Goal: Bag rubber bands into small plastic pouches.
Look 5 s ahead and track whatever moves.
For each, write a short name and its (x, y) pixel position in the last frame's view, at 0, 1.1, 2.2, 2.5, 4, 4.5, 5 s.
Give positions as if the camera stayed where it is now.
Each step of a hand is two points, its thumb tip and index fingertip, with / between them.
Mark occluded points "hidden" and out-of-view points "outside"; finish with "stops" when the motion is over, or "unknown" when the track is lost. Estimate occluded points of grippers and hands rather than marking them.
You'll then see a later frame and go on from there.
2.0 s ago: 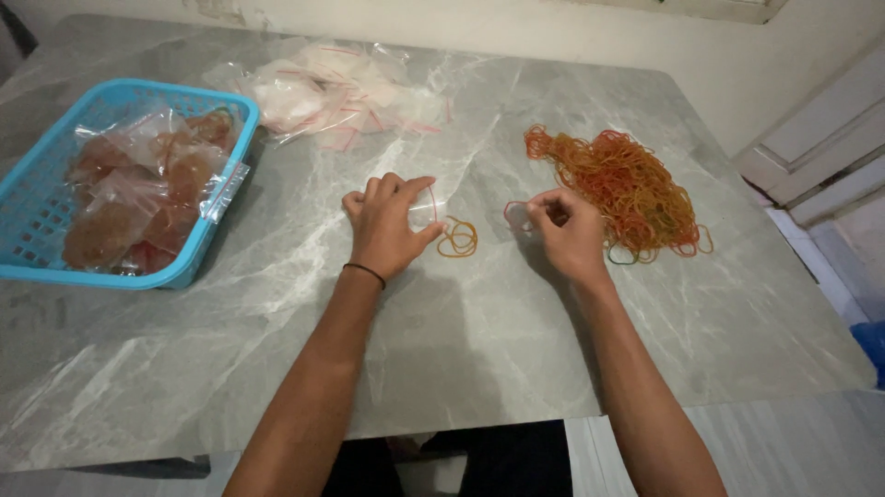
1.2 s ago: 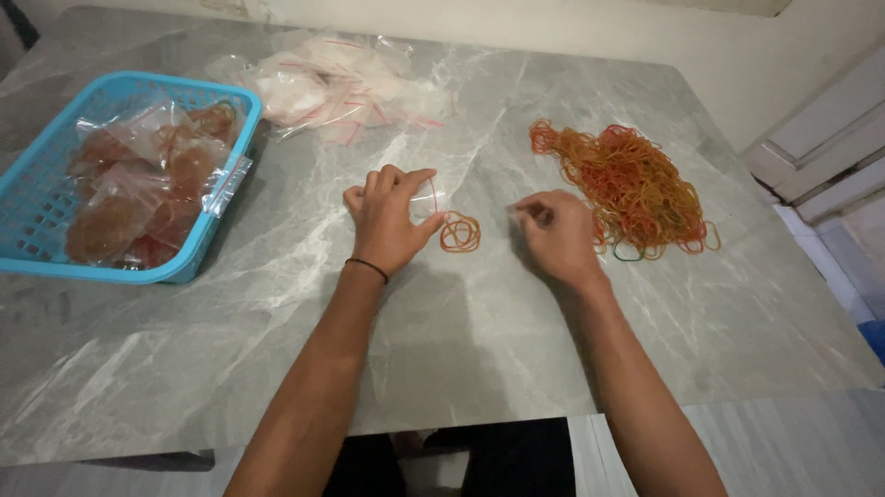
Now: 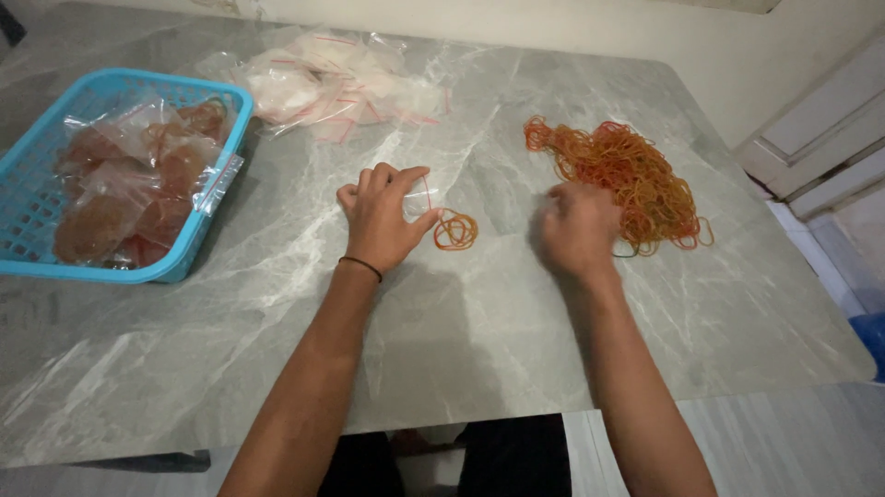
red rubber band: hidden (500, 215) (472, 222) stops
yellow rubber band: hidden (495, 228) (482, 257) stops
orange rubber band: hidden hidden hidden hidden (481, 226) (438, 245) (438, 245)
right hand: (544, 213)/(546, 201) (509, 206)/(511, 201) (524, 203)/(512, 191) (573, 211)/(573, 207) (494, 225)/(492, 207) (561, 219)/(563, 217) (584, 203)/(584, 193)

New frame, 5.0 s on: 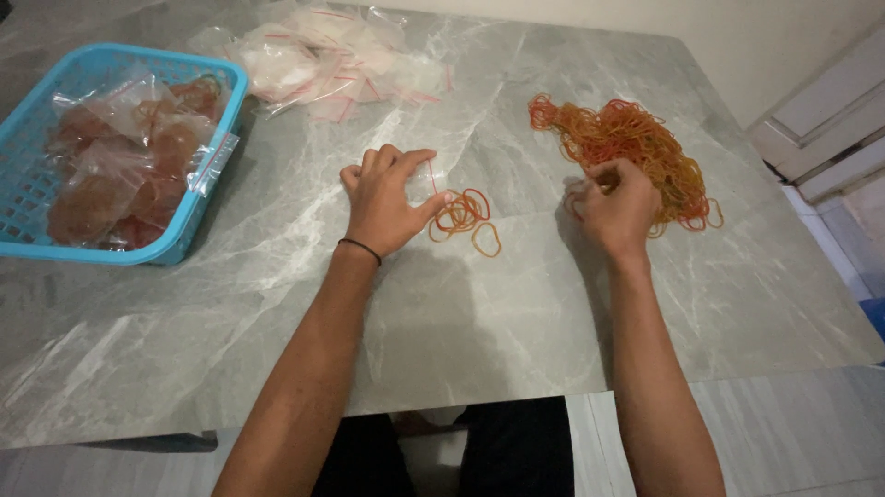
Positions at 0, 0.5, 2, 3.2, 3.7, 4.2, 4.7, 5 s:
small clear zip pouch: (426, 178) (427, 179) (425, 180) (424, 182) (425, 181) (427, 181) (430, 185) (442, 194)
green rubber band: hidden (533, 183) (485, 231) stops
left hand: (449, 200)/(434, 158) (451, 203)/(434, 158) (450, 203)/(435, 159) (448, 202)/(435, 160) (446, 204)/(434, 161) (450, 204)/(437, 161) (450, 208)/(442, 162) (464, 219)/(459, 167)
right hand: (592, 184)/(592, 174) (546, 176)/(557, 160) (565, 202)/(566, 191) (574, 203)/(581, 193) (584, 195)/(582, 199) (603, 171)/(603, 160) (525, 203)/(526, 192) (512, 204)/(509, 195)

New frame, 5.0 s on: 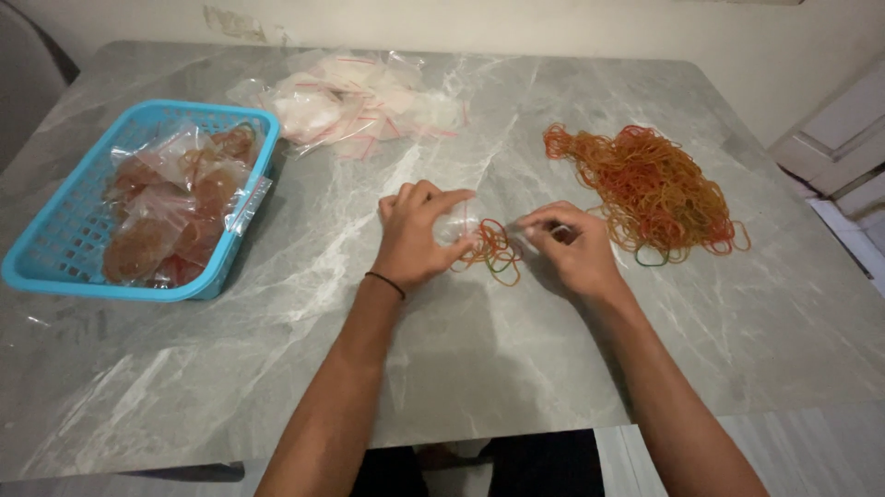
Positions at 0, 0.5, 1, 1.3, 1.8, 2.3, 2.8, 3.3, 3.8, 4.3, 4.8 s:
small clear zip pouch: (455, 222) (504, 253) (500, 246) (503, 252) (498, 247) (494, 243) (494, 246) (490, 240) (486, 241) (463, 222) (463, 221)
left hand: (477, 245)/(471, 196) (527, 278)/(526, 224) (503, 274)/(511, 201) (521, 284)/(522, 223) (519, 266)/(506, 224) (475, 246)/(504, 202) (498, 275)/(513, 221) (499, 267)/(508, 215) (503, 269)/(508, 213) (480, 253)/(475, 194) (480, 254)/(475, 195)
right hand: (523, 230)/(520, 221) (500, 259)/(497, 248) (505, 267)/(502, 231) (505, 268)/(499, 237) (509, 247)/(499, 244) (505, 259)/(498, 219) (497, 268)/(495, 227) (499, 254)/(493, 227) (499, 250)/(489, 229) (511, 257)/(508, 231) (507, 244)/(505, 233)

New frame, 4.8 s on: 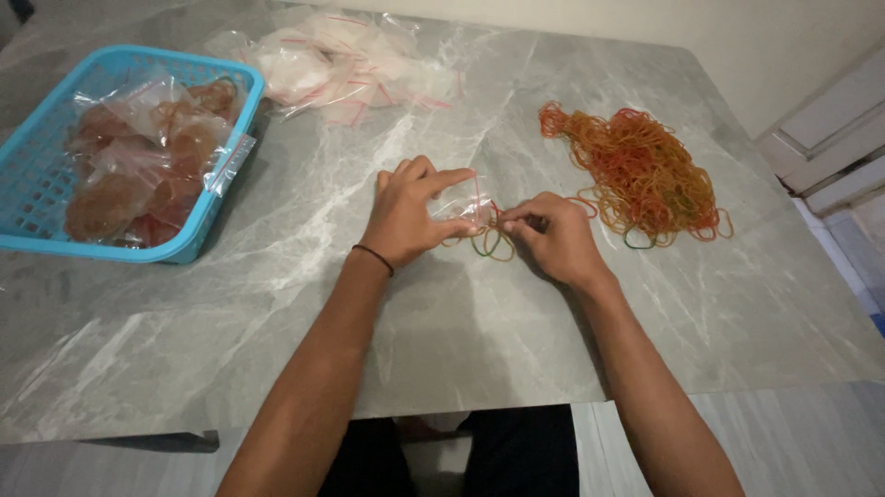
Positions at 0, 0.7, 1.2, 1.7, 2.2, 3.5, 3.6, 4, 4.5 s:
small clear zip pouch: (459, 202) (477, 215) (499, 222) (487, 208) (498, 218) (455, 190) (452, 190) (458, 192) (464, 200)
green rubber band: (487, 242) (487, 242) (487, 242) (487, 242) hidden (516, 213) (515, 214) (515, 218) (512, 203)
left hand: (475, 236)/(473, 175) (493, 246)/(495, 192) (515, 246)/(518, 193) (502, 230)/(503, 180) (512, 238)/(517, 190) (470, 219)/(466, 169) (470, 219)/(464, 169) (476, 222)/(469, 173) (477, 228)/(478, 177)
right hand: (503, 227)/(501, 216) (506, 219)/(508, 210) (506, 216)/(502, 220) (554, 186)/(521, 179) (530, 198)/(485, 203) (536, 196)/(538, 200) (534, 199)/(536, 197) (524, 220)/(517, 203) (517, 208)/(518, 208)

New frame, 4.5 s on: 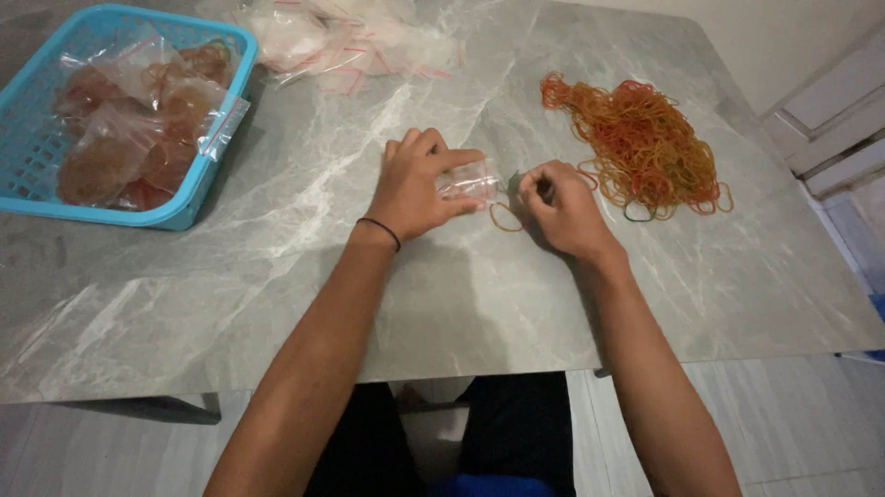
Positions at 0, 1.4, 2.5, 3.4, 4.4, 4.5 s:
small clear zip pouch: (467, 181) (501, 186) (500, 189) (465, 175) (502, 202) (502, 203)
green rubber band: (517, 185) hidden hidden (448, 179) hidden hidden
left hand: (480, 210)/(482, 157) (515, 205)/(521, 156) (516, 207)/(504, 173) (482, 199)/(481, 149) (520, 213)/(529, 174) (519, 216)/(527, 177)
right hand: (522, 190)/(523, 190) (561, 160)/(532, 172) (543, 177)/(514, 181) (504, 217)/(509, 210) (523, 191)/(498, 210) (546, 184)/(510, 211)

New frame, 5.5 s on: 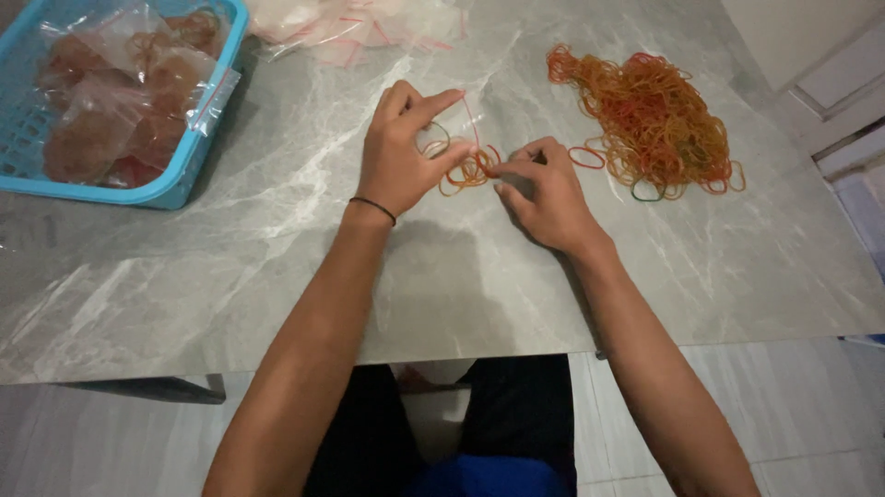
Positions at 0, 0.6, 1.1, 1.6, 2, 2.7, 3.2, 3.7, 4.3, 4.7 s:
small clear zip pouch: (451, 127) (451, 138) (460, 146) (475, 166) (497, 178) (489, 159) (481, 166) (474, 156) (476, 153) (445, 146)
green rubber band: (433, 139) (432, 147) (441, 153) hidden hidden hidden hidden (448, 167) (450, 168) (427, 158)
red rubber band: (488, 160) (513, 157) (509, 171) (502, 166) hidden hidden hidden hidden hidden (440, 146)
left hand: (475, 142)/(462, 94) (476, 157)/(462, 107) (482, 171)/(472, 124) (487, 187)/(492, 142) (514, 198)/(520, 153) (487, 185)/(502, 130) (487, 191)/(494, 147) (480, 178)/(486, 126) (482, 179)/(485, 136) (459, 161)/(462, 114)
right hand: (499, 188)/(489, 170) (535, 169)/(524, 166) (523, 176)/(527, 171) (511, 167)/(516, 165) (498, 188)/(497, 178) (514, 144)/(492, 157) (499, 118)/(469, 151) (518, 122)/(485, 145) (506, 125)/(476, 154) (494, 193)/(495, 181)

